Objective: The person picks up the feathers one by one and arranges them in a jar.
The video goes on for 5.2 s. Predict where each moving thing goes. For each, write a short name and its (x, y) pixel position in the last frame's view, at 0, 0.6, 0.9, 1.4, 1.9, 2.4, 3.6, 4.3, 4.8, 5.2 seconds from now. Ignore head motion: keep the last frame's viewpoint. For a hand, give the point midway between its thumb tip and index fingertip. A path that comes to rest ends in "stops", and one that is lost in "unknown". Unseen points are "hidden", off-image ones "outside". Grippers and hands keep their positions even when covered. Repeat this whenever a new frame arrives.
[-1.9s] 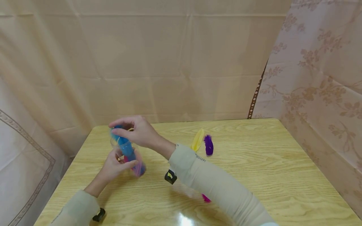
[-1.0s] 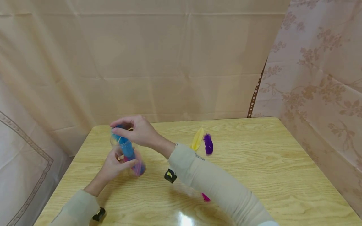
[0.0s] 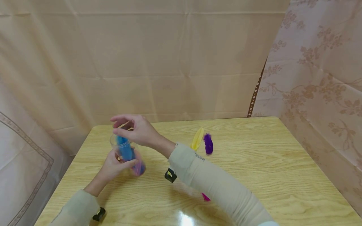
blue feather: (126, 149) (134, 161) stops
magenta feather: (206, 197) (206, 197) (206, 197) (206, 197) (206, 197) (206, 197) (206, 197) (206, 197) (218, 189) (221, 189)
right hand: (113, 127) (113, 126) (112, 128) (115, 130) (134, 136) (169, 146) (205, 181) (207, 183) (214, 181) (215, 185)

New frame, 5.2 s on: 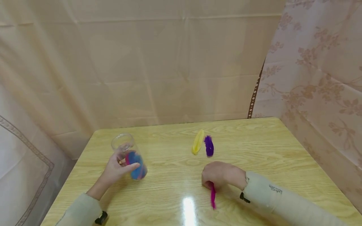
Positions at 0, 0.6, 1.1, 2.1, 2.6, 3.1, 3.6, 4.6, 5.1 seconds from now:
magenta feather: (213, 191) (211, 192) (211, 192) (174, 177) (158, 163) (144, 155) (138, 153) (122, 136) (117, 130)
right hand: (216, 187) (216, 189) (216, 188) (174, 179) (157, 163) (144, 155) (139, 152) (123, 134) (117, 128)

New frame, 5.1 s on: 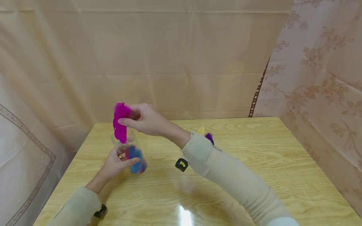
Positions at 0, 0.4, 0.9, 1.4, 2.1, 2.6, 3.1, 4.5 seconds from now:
magenta feather: (120, 123) (120, 125) (120, 126) (121, 129) (121, 133) (121, 137) (122, 141) (131, 158)
right hand: (119, 122) (118, 124) (119, 126) (121, 128) (122, 131) (120, 134) (118, 134) (125, 129)

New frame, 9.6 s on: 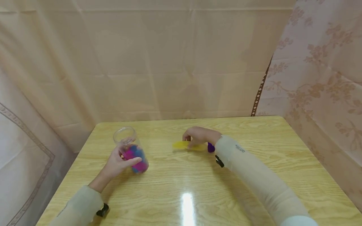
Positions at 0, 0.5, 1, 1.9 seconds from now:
yellow feather: (189, 146) (178, 140) (168, 139) (157, 135)
right hand: (187, 147) (175, 140) (167, 135) (155, 132)

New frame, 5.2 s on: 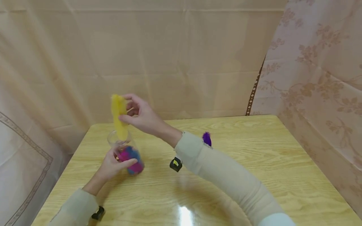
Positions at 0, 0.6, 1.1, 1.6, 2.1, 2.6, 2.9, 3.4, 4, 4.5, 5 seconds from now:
yellow feather: (119, 117) (114, 123) (115, 127) (116, 130) (118, 135) (118, 137) (119, 139) (121, 140) (122, 141) (132, 157) (132, 157)
right hand: (119, 110) (115, 116) (111, 116) (109, 117) (108, 122) (108, 125) (108, 126) (110, 126) (110, 125) (111, 124) (113, 123)

